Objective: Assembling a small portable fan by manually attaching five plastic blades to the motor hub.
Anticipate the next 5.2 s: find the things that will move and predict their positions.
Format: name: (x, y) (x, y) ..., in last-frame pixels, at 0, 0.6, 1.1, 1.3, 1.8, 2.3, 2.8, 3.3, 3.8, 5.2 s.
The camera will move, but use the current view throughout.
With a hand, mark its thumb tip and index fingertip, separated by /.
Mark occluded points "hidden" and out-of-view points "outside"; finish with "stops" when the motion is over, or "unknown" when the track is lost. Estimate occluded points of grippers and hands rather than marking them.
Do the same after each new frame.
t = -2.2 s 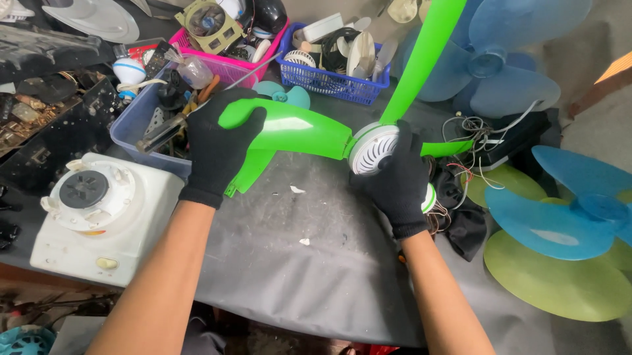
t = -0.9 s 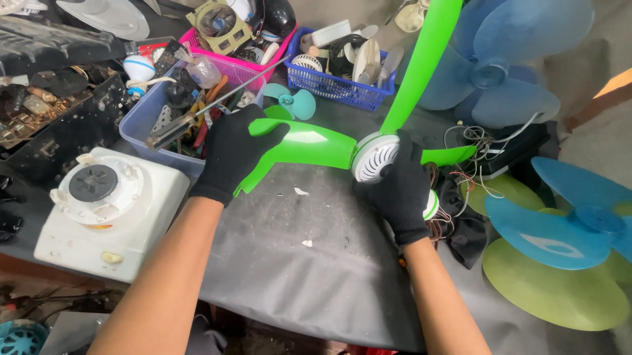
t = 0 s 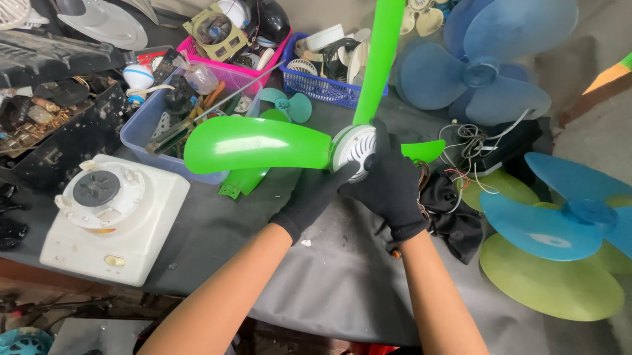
small fan with white motor hub and green blades: (355, 152) (345, 151) (342, 150) (342, 150) (347, 155) (346, 155) (355, 159) (354, 155) (351, 154) (349, 151)
green plastic fan blade: (259, 144) (245, 144) (240, 139) (239, 140) (247, 139) (249, 137) (257, 140) (266, 129) (273, 125) (286, 130)
green plastic fan blade: (249, 176) (249, 176) (249, 176) (249, 176) (249, 176) (249, 176) (249, 176) (249, 176) (249, 176) (170, 146)
left hand: (356, 162)/(346, 143) (343, 144)/(327, 139) (337, 147)/(319, 132) (336, 145)/(316, 128) (345, 151)/(330, 139) (347, 146)/(333, 140) (355, 149)/(344, 144) (337, 148)/(338, 165) (337, 162)/(328, 171) (232, 118)/(238, 106)
right hand: (332, 187)/(365, 148) (356, 191)/(382, 135) (366, 200)/(387, 176) (379, 189)/(403, 164) (424, 136)/(434, 115) (402, 154)/(403, 152) (372, 166)/(376, 152) (368, 173)/(376, 149) (369, 187)/(371, 164) (240, 186)/(238, 180)

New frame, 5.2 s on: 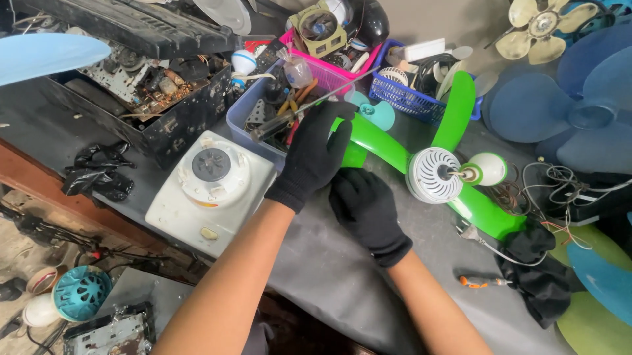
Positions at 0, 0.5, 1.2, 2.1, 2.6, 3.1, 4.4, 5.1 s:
small fan with white motor hub and green blades: (434, 176) (434, 176) (434, 176) (434, 176) (434, 176) (434, 176) (488, 143) (484, 148)
green plastic fan blade: (373, 138) (357, 128) (357, 128) (357, 128) (357, 128) (357, 128) (438, 50) (435, 61)
green plastic fan blade: (354, 156) (428, 173) (485, 206) (455, 220) (450, 211) (428, 210) (418, 196) (425, 194)
left hand: (347, 122)/(355, 112) (393, 180)/(409, 160) (430, 220)/(436, 198) (447, 236)/(436, 187) (441, 221)/(425, 178) (420, 219)/(400, 182) (422, 206)/(419, 153) (425, 205)/(420, 151)
right hand: (332, 188)/(333, 182) (472, 164)/(475, 155) (466, 198)/(465, 183) (478, 190)/(474, 194) (491, 200)/(479, 200) (441, 213)/(479, 170) (484, 161)/(500, 138) (485, 170)/(494, 133)

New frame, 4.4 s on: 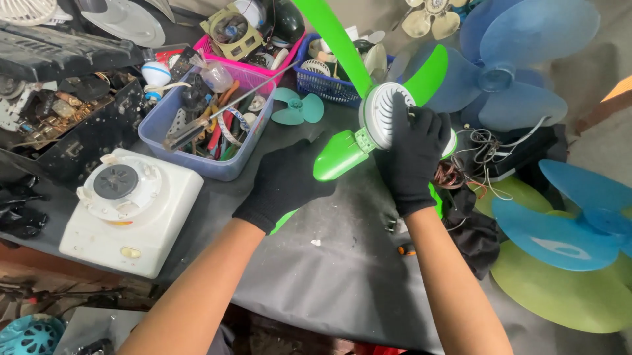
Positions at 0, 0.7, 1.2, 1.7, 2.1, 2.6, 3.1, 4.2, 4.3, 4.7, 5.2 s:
small fan with white motor hub and green blades: (387, 116) (387, 121) (392, 123) (390, 123) (385, 127) (375, 134) (379, 130) (376, 135) (374, 135) (360, 143) (352, 145)
green plastic fan blade: (331, 35) (332, 46) (339, 48) (337, 49) (327, 52) (310, 64) (318, 58) (321, 70) (320, 74) (303, 93) (301, 93)
green plastic fan blade: (318, 176) (320, 173) (328, 174) (324, 173) (326, 175) (306, 188) (305, 194) (315, 190) (315, 190) (307, 209) (308, 205)
left hand: (341, 186)/(331, 136) (344, 185)/(333, 134) (344, 181)/(342, 134) (348, 180)/(340, 136) (351, 182)/(340, 139) (357, 187)/(325, 160) (331, 200)/(315, 201) (331, 166)/(307, 188) (331, 166)/(308, 188) (342, 191)/(317, 193) (329, 197)/(308, 176)
right hand: (391, 134)/(396, 110) (395, 143)/(392, 106) (402, 139)/(397, 111) (395, 144)/(397, 109) (390, 151)/(389, 115) (394, 138)/(381, 129) (397, 141)/(386, 114) (386, 154)/(386, 122) (379, 160)/(384, 124) (371, 160)/(366, 130) (370, 140)/(361, 124)

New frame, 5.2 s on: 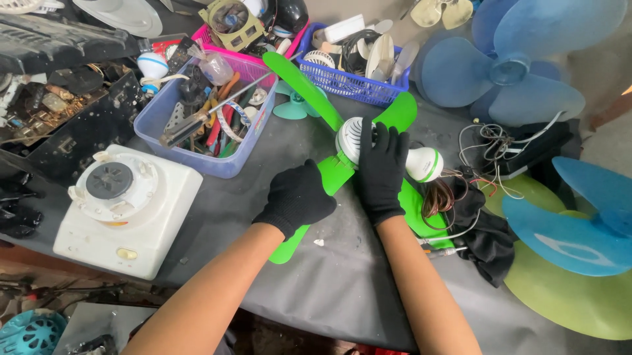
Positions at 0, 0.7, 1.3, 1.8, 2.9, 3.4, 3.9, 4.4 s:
small fan with white motor hub and green blades: (357, 142) (356, 144) (360, 142) (372, 134) (374, 137) (375, 138) (369, 144) (358, 140)
green plastic fan blade: (302, 87) (300, 92) (303, 88) (320, 73) (325, 72) (323, 73) (317, 89) (303, 84)
green plastic fan blade: (310, 204) (309, 207) (307, 202) (310, 179) (307, 180) (312, 184) (313, 188) (298, 184)
left hand: (332, 196)/(310, 174) (336, 198)/(316, 186) (337, 195)/(316, 177) (316, 195)/(305, 170) (324, 194)/(300, 160) (329, 195)/(308, 163) (328, 199)/(309, 164) (324, 188)/(306, 162)
right hand: (374, 136)/(366, 120) (369, 140)/(361, 131) (370, 136)/(365, 131) (389, 130)/(383, 123) (384, 134)/(381, 128) (387, 134)/(385, 130) (376, 141)/(376, 134) (372, 137)/(372, 130)

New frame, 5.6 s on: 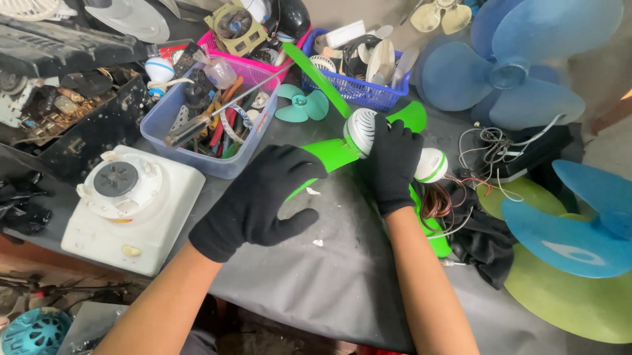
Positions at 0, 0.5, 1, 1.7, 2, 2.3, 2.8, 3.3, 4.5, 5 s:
small fan with white motor hub and green blades: (363, 132) (365, 128) (365, 131) (346, 144) (350, 146) (348, 146) (355, 148) (359, 146) (357, 146) (353, 147)
green plastic fan blade: (317, 78) (320, 66) (322, 73) (295, 84) (297, 86) (298, 86) (305, 83) (313, 80) (315, 73) (311, 79)
green plastic fan blade: (310, 163) (307, 159) (310, 161) (280, 184) (279, 184) (279, 185) (280, 190) (282, 186) stops
left hand: (319, 215)/(325, 178) (298, 181)/(300, 171) (294, 188)/(298, 174) (305, 187)/(296, 159) (303, 192)/(297, 161) (303, 192)/(298, 161) (327, 187)/(314, 169) (322, 184)/(308, 161) stops
right hand: (371, 155)/(380, 121) (367, 160)/(380, 118) (369, 162)/(381, 119) (345, 181)/(357, 133) (340, 127)/(359, 119) (331, 145)/(344, 124) (337, 134)/(355, 125) (337, 135)/(360, 126) stops

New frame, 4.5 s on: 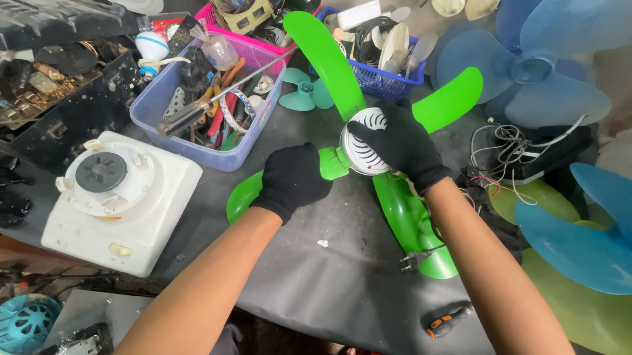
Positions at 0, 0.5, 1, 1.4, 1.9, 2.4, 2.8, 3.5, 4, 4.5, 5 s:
small fan with white motor hub and green blades: (368, 142) (363, 143) (358, 141) (360, 142) (360, 135) (357, 137) (359, 138) (355, 143) (358, 146) (375, 158) (367, 155)
green plastic fan blade: (326, 59) (322, 65) (318, 67) (322, 72) (314, 48) (289, 61) (290, 58) (287, 75) (292, 77) (307, 93) (294, 89)
green plastic fan blade: (283, 177) (283, 178) (283, 179) (285, 180) (304, 186) (299, 194) (300, 196) (297, 208) (299, 209) (312, 229) (297, 225)
left hand: (329, 181)/(311, 163) (331, 181)/(313, 158) (332, 182)/(313, 156) (332, 181)/(316, 153) (370, 121)/(347, 132) (354, 125)/(353, 121) (360, 124)/(356, 128) (346, 129)/(343, 123) (350, 131)/(348, 123) (374, 134)/(360, 161) (349, 149)/(337, 166)
right hand: (346, 129)/(368, 114) (342, 130)/(368, 116) (352, 182)/(355, 111) (351, 181)/(363, 114) (359, 172)/(367, 96) (362, 176)/(392, 119) (362, 171)/(394, 130) (406, 201)/(452, 179) (447, 186)/(465, 170) (398, 184)/(407, 154) (361, 188)/(382, 151)

